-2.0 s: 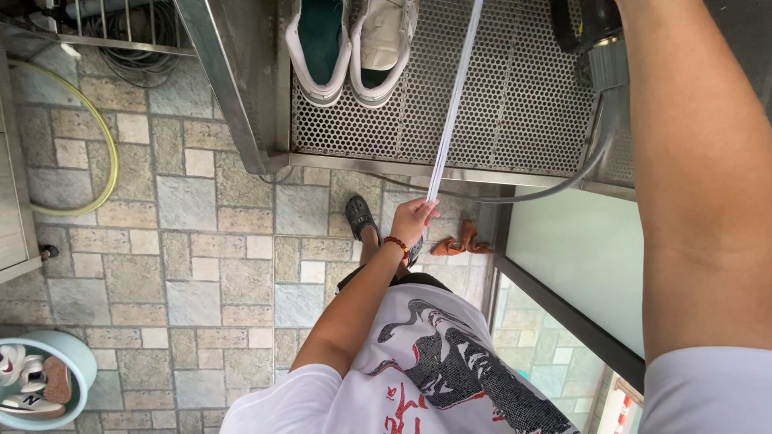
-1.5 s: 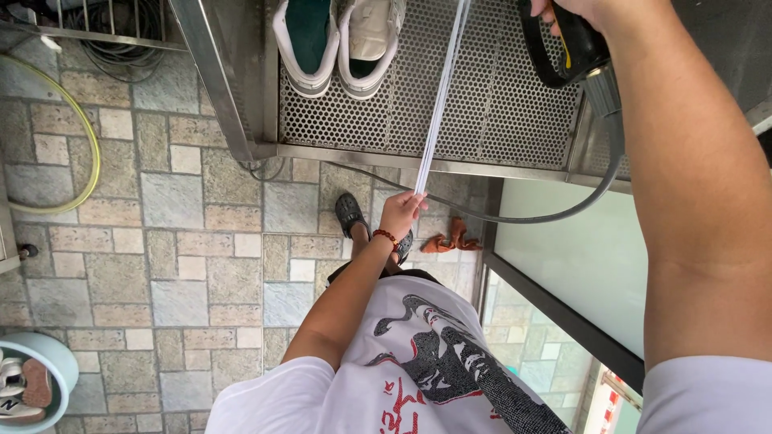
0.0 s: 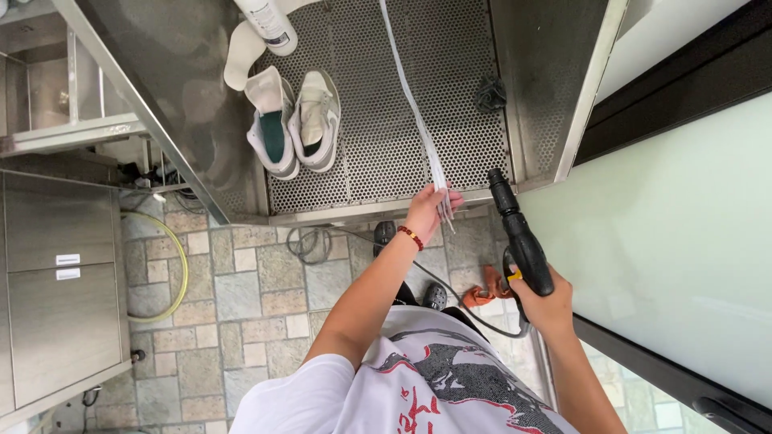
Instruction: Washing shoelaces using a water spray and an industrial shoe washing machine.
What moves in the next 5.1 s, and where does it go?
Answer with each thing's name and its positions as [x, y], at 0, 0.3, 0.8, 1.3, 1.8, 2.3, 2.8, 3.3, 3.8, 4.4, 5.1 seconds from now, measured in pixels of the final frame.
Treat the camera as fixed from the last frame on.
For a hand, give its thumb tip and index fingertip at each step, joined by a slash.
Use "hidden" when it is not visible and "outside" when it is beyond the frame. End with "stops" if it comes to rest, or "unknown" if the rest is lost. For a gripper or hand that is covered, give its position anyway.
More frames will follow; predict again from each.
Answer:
black water spray gun: [521, 236] [484, 178] [432, 79] [430, 69] [425, 58] [422, 51] [411, 17] [426, 31] [480, 158] [449, 131] [438, 125]
bunch of white shoelaces: [419, 118] [410, 90] [417, 83] [420, 69] [413, 46] [414, 46] [415, 52] [417, 55] [431, 86] [427, 93] [424, 78]
left hand: [441, 189]/[450, 183] [427, 159]/[417, 150] [441, 79]/[430, 48] [454, 81]/[436, 50] [453, 80]/[437, 47] [445, 78]/[436, 47] [444, 80]/[436, 55] [447, 79]/[432, 51] [409, 9]/outside outside outside
right hand: [515, 281]/[519, 267] [485, 218]/[490, 203] [434, 108]/[442, 98] [437, 97]/[446, 78] [435, 87]/[439, 64] [433, 80]/[436, 60] [420, 50]/[423, 29] [435, 59]/[440, 48] [479, 189]/[489, 185] [446, 161]/[451, 149] [435, 154]/[443, 142]

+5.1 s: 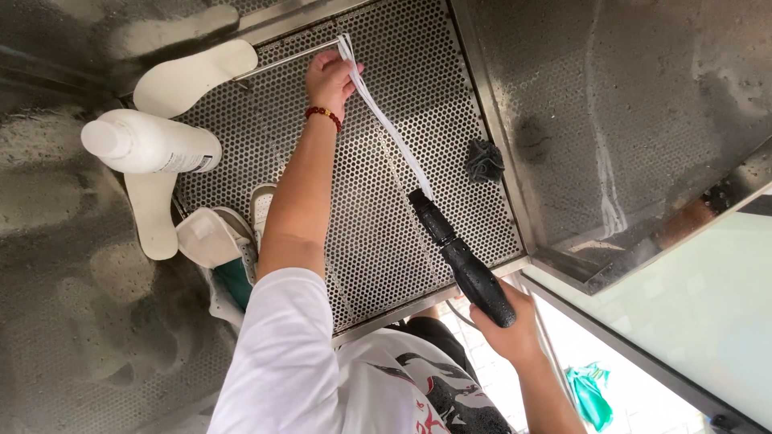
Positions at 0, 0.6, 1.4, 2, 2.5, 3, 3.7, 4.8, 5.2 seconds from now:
black water spray gun: [463, 260] [461, 215] [398, 154] [392, 145] [396, 138] [454, 187] [413, 165] [421, 182] [423, 157]
bunch of white shoelaces: [408, 157] [405, 168] [383, 153] [382, 152] [392, 162] [402, 172] [388, 171] stops
left hand: [350, 60]/[342, 54] [365, 80]/[366, 73] [352, 84]/[350, 83] [351, 86]/[353, 85] [351, 85]/[353, 85] [351, 94]/[357, 92] [364, 126]/[367, 124] stops
right hand: [474, 310]/[476, 286] [466, 267]/[467, 249] [412, 206]/[420, 187] [407, 197]/[415, 177] [411, 191]/[419, 171] [460, 237]/[466, 224] [424, 212]/[433, 194] [441, 221]/[448, 203] [439, 210]/[448, 193]

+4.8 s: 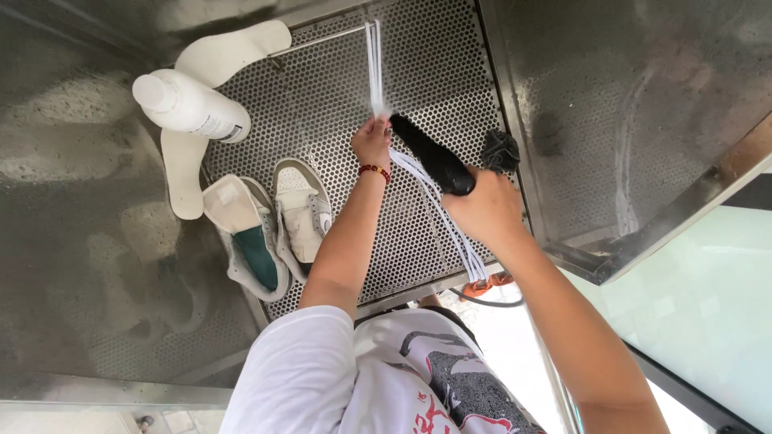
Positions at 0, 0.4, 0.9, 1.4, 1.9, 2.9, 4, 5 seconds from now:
black water spray gun: [434, 157] [438, 131] [483, 185] [535, 259] [526, 277] [527, 275] [543, 287] [582, 310]
bunch of white shoelaces: [404, 160] [404, 159] [400, 166] [424, 156] [391, 113] [433, 48] [487, 111] [451, 195]
left hand: [383, 114]/[387, 113] [382, 114]/[389, 113] [382, 115]/[387, 117] [389, 73]/[391, 66] [379, 140]/[392, 112] [444, 43]/[441, 55] [489, 124]/[486, 129] [488, 214]/[482, 212]
right hand: [451, 195]/[459, 180] [450, 182]/[460, 168] [490, 238]/[499, 224] [530, 308]/[534, 290] [527, 325]/[531, 308] [526, 322]/[531, 306] [548, 334]/[550, 319] [589, 358]/[590, 335]

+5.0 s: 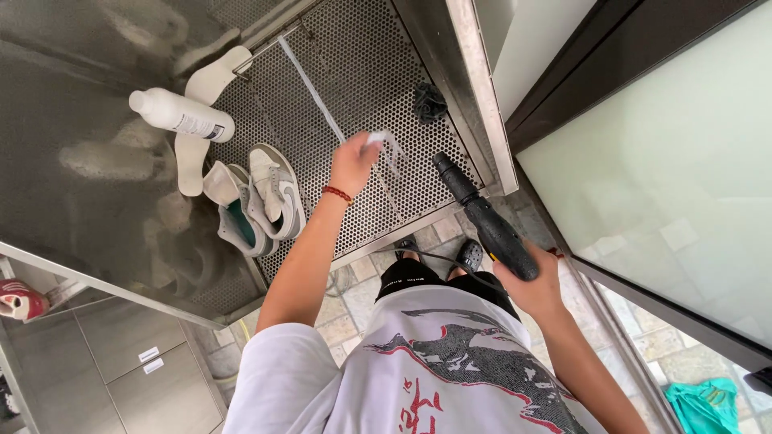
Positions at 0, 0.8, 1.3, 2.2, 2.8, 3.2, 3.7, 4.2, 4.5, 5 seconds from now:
black water spray gun: [487, 219] [422, 219] [406, 228] [366, 193] [361, 177] [392, 177] [389, 204] [379, 193] [377, 190] [362, 188]
bunch of white shoelaces: [339, 133] [345, 156] [339, 158] stops
left hand: [379, 144]/[380, 146] [360, 169]/[358, 166] [362, 174]/[360, 169] [362, 175]/[361, 175] [364, 177]/[359, 164] [364, 175]/[360, 166] [372, 187]/[370, 176] [373, 187]/[371, 177] [373, 186]/[373, 178] [372, 192]/[371, 193]
right hand: [498, 266]/[504, 246] [432, 255]/[438, 223] [418, 260]/[422, 230] [379, 220]/[382, 195] [375, 208]/[376, 179] [402, 211]/[404, 187] [402, 234]/[402, 206] [394, 227]/[392, 195] [394, 221]/[391, 192] [381, 217]/[377, 189]

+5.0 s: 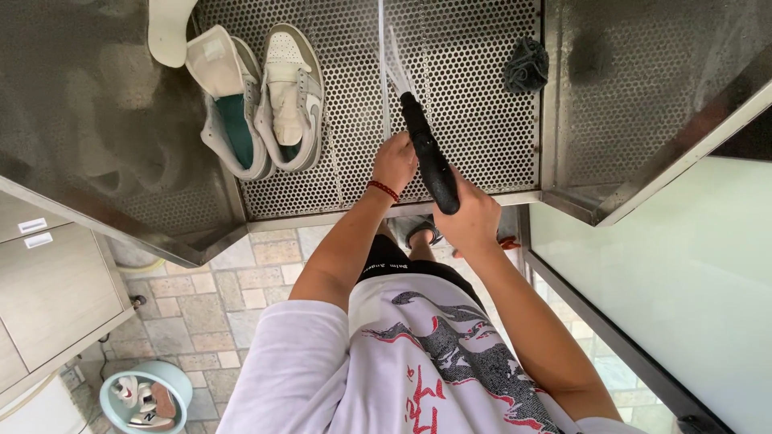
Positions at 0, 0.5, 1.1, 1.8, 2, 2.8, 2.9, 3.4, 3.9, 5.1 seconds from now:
black water spray gun: [429, 156] [436, 159] [440, 137] [477, 199] [465, 215] [440, 162] [443, 153] [514, 189] [531, 216] [462, 222]
bunch of white shoelaces: [390, 84] [392, 84] [392, 80] [398, 83] [398, 90] [393, 87] [393, 86] [396, 90] [437, 63] [406, 98]
left hand: [414, 150]/[413, 151] [416, 147]/[412, 149] [419, 146]/[422, 136] [420, 147]/[423, 136] [420, 148]/[423, 136] [416, 147]/[418, 138] [416, 148]/[419, 138] [411, 159]/[420, 148] [460, 85]/[460, 80] [419, 123]/[416, 124]
right hand: [441, 200]/[449, 165] [444, 198]/[453, 166] [446, 186]/[459, 147] [480, 241]/[489, 215] [468, 252]/[476, 231] [449, 206]/[459, 171] [450, 200]/[462, 163] [508, 237]/[519, 221] [518, 262]/[532, 248] [457, 265]/[476, 239]

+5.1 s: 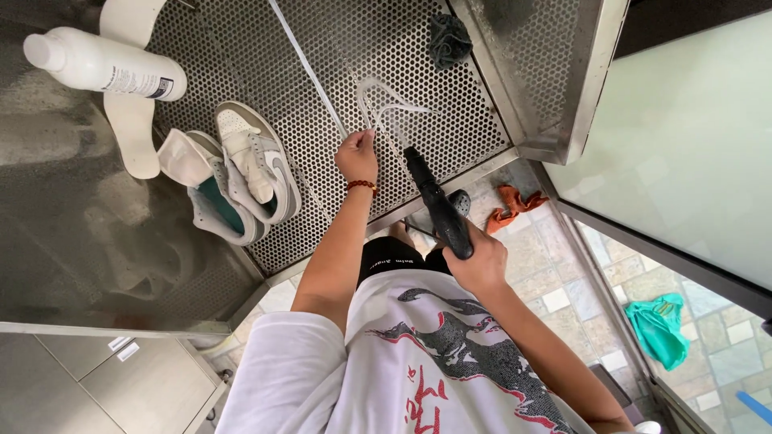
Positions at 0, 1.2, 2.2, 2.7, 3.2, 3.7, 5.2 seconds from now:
black water spray gun: [439, 206] [444, 206] [409, 187] [390, 161] [381, 158] [424, 181] [421, 175]
bunch of white shoelaces: [350, 115] [345, 109] [337, 107] [338, 105] [333, 106] [340, 110] [340, 117]
left hand: [371, 131]/[370, 133] [372, 132]/[371, 134] [371, 143]/[372, 139] [372, 140]/[375, 149] [375, 138]/[375, 140] [377, 140]/[377, 137] [385, 151]/[386, 150]
right hand: [450, 248]/[460, 217] [457, 248]/[466, 218] [431, 224]/[428, 189] [414, 197]/[411, 161] [408, 191]/[403, 159] [443, 217]/[439, 184] [448, 212]/[440, 178]

